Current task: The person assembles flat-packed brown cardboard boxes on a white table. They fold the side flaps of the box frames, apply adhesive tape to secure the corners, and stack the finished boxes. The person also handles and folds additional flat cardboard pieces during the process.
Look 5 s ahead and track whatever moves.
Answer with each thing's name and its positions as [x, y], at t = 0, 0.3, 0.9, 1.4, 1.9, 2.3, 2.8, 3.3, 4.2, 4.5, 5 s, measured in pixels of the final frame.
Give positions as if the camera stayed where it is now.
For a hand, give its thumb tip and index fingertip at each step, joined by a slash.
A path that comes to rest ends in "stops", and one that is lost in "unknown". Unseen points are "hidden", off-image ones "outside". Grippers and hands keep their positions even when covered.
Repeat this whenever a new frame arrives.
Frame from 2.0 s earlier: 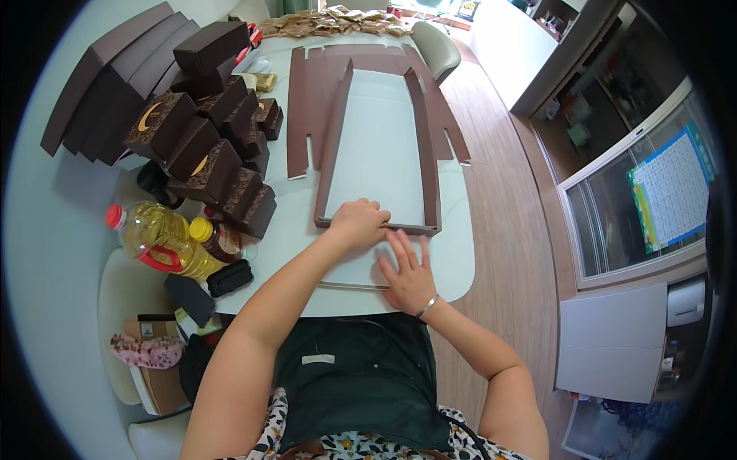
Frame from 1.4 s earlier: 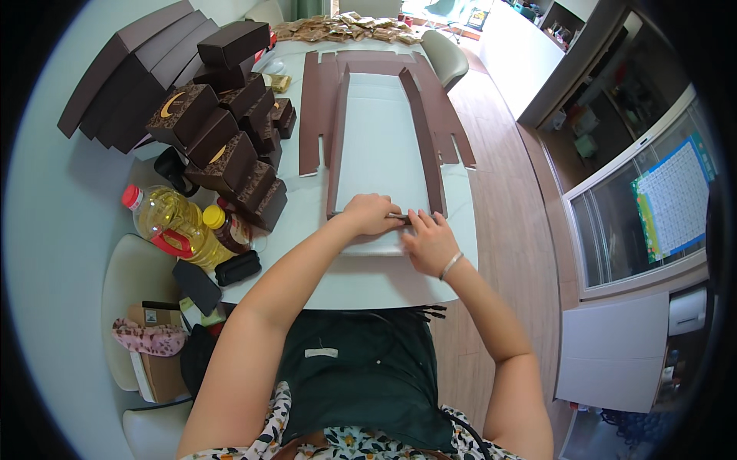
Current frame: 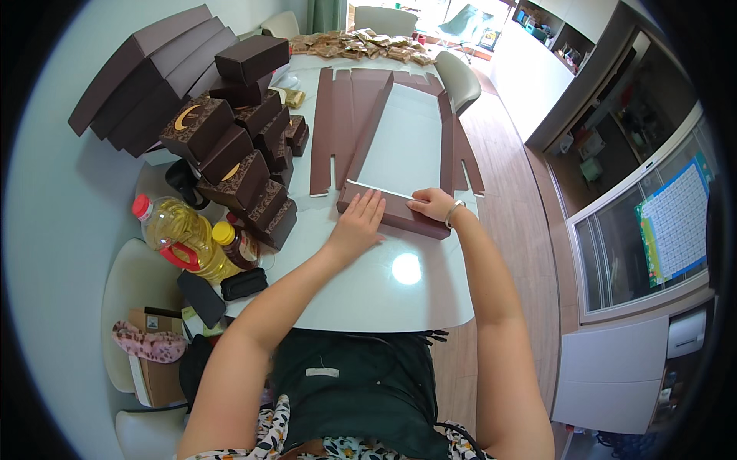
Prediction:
brown cardboard box tray with white interior: [402, 152] [399, 150] [403, 151] [401, 153] [405, 158] [410, 175] [421, 178] [422, 183] [408, 186] stops
left hand: [379, 236]/[385, 203] [372, 224]/[380, 198] [380, 223]/[375, 212] [347, 209]/[347, 209] [361, 219]/[365, 217] [351, 214]/[356, 213] [389, 250]/[389, 239] [387, 222]/[389, 213] [376, 225]/[380, 225] [363, 231]/[362, 236] [345, 241]/[352, 238]
right hand: [409, 205]/[420, 208] [405, 207]/[414, 197] [411, 230]/[414, 222] [435, 234]/[428, 235] [412, 239]/[410, 235] [397, 262]/[395, 245] [405, 237]/[405, 234] [427, 227]/[425, 221] [383, 254]/[392, 253] [451, 209]/[458, 192] [460, 222]/[466, 203]

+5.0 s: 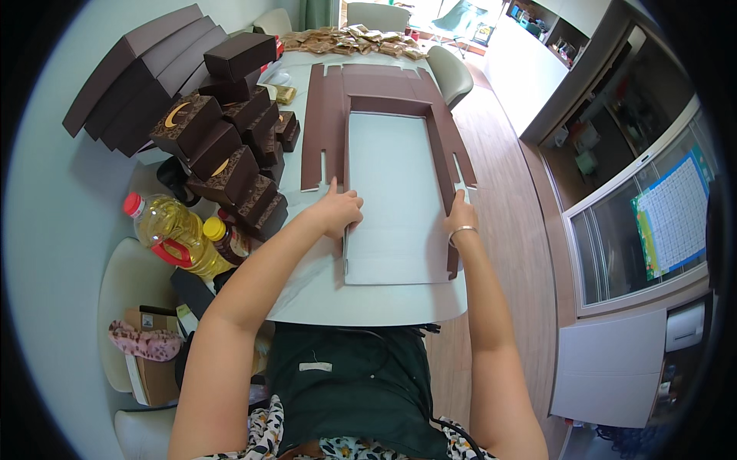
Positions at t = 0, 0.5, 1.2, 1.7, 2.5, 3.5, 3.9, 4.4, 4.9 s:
left hand: [338, 235]/[345, 232] [343, 265]/[356, 245] [344, 270]/[353, 258] [351, 266]/[350, 252] [377, 245]/[368, 235] [384, 257]/[383, 220] [384, 254]/[385, 226] [384, 248]/[387, 236] [384, 243]/[381, 234]
right hand: [453, 215]/[459, 196] [359, 273]/[365, 232] [360, 296]/[360, 253] [365, 301]/[364, 258] [421, 237]/[404, 233] [455, 260]/[448, 257] [430, 245]/[431, 242] [417, 236]/[419, 232] [419, 232]/[421, 231]

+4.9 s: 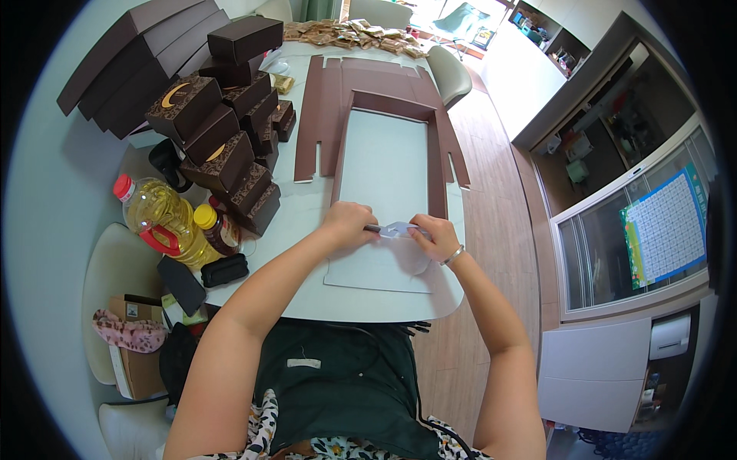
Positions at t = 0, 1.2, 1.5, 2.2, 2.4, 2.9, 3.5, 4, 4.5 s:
left hand: [376, 240]/[374, 230] [377, 230]/[375, 219] [374, 231]/[373, 221] [372, 224]/[366, 214] [372, 223]/[365, 214] [373, 224]/[366, 215] [361, 275]/[380, 256] [367, 269]/[376, 235] [357, 251]/[374, 231]
right hand: [412, 230]/[414, 229] [422, 257]/[412, 224] [418, 247]/[414, 225] [394, 224]/[406, 219] [390, 224]/[404, 220] [383, 224]/[396, 218] [393, 223]/[395, 216] [406, 224]/[399, 207] [414, 230]/[403, 212]

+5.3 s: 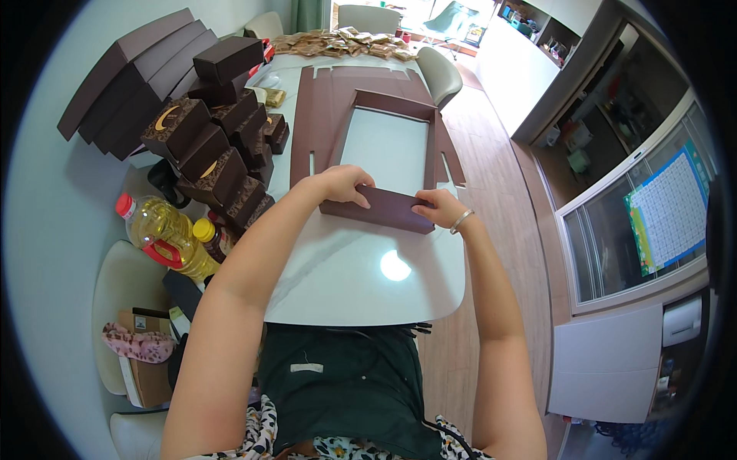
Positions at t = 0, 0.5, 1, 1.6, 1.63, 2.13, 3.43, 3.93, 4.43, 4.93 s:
brown cardboard box tray with white interior: [386, 158] [391, 154] [389, 153] [389, 169] [387, 170] [383, 173] [379, 171] [381, 177] [380, 176] [389, 178]
left hand: [365, 208]/[372, 194] [371, 222]/[383, 188] [372, 216]/[377, 194] [354, 240]/[360, 225] [349, 239]/[357, 225] [352, 242]/[356, 231] [363, 236]/[371, 233] [413, 250]/[423, 242] [421, 251]/[424, 246] [418, 257]/[417, 251]
right hand: [416, 210]/[419, 207] [417, 203]/[418, 199] [391, 223]/[399, 204] [430, 227]/[428, 224] [439, 226]/[434, 225] [378, 255]/[371, 245] [414, 240]/[415, 236] [437, 230]/[442, 227] [434, 223]/[438, 222] [432, 224]/[436, 226]

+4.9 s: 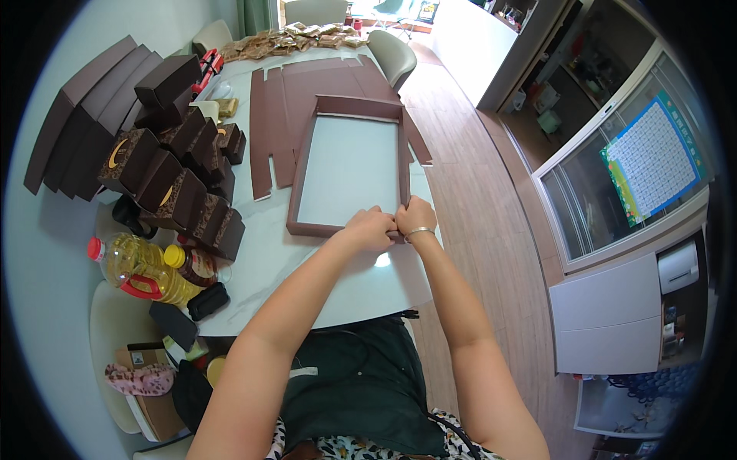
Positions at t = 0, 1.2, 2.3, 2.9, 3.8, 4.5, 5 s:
brown cardboard box tray with white interior: [351, 168] [347, 159] [339, 164] [353, 162] [358, 166] [358, 166] [367, 170]
left hand: [394, 243]/[392, 238] [344, 226]/[348, 214] [337, 231]/[344, 223] [310, 190]/[308, 172] [303, 202]/[315, 177] [304, 200]/[317, 180] [309, 201]/[321, 186]
right hand: [403, 208]/[408, 208] [362, 208]/[375, 208] [371, 249]/[364, 223] [335, 241]/[333, 232] [318, 242]/[304, 231] [320, 243]/[303, 232] [315, 243]/[309, 235]

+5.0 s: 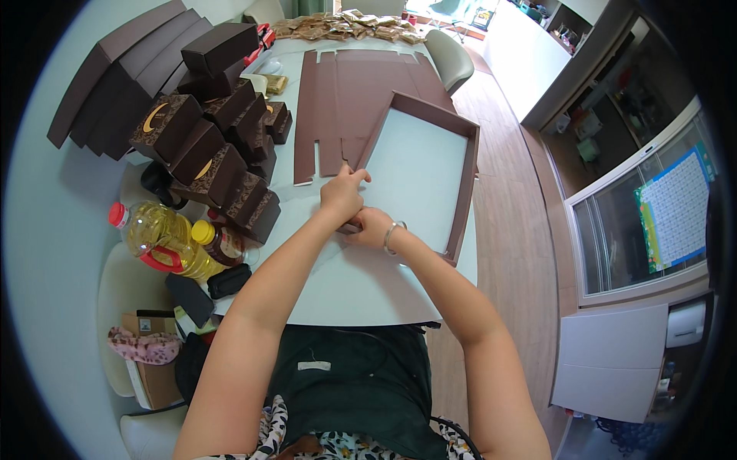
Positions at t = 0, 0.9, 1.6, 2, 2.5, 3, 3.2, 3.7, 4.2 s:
brown cardboard box tray with white interior: [415, 174] [402, 166] [414, 144] [406, 151] [396, 166] [400, 168] [396, 168] [395, 166] [389, 155]
left hand: [350, 195]/[365, 181] [412, 238]/[417, 218] [430, 248]/[445, 241] [432, 248]/[441, 240] [427, 253]/[443, 242] [410, 246]/[413, 239] [385, 250]/[382, 239] [383, 246]/[378, 236] [370, 231]/[366, 224]
right hand: [351, 239]/[345, 229] [431, 229]/[430, 215] [456, 219]/[463, 215] [455, 218]/[461, 213] [447, 217]/[456, 212] [445, 212]/[463, 207] [413, 237]/[434, 222] [418, 248]/[420, 241] [385, 235]/[397, 224]

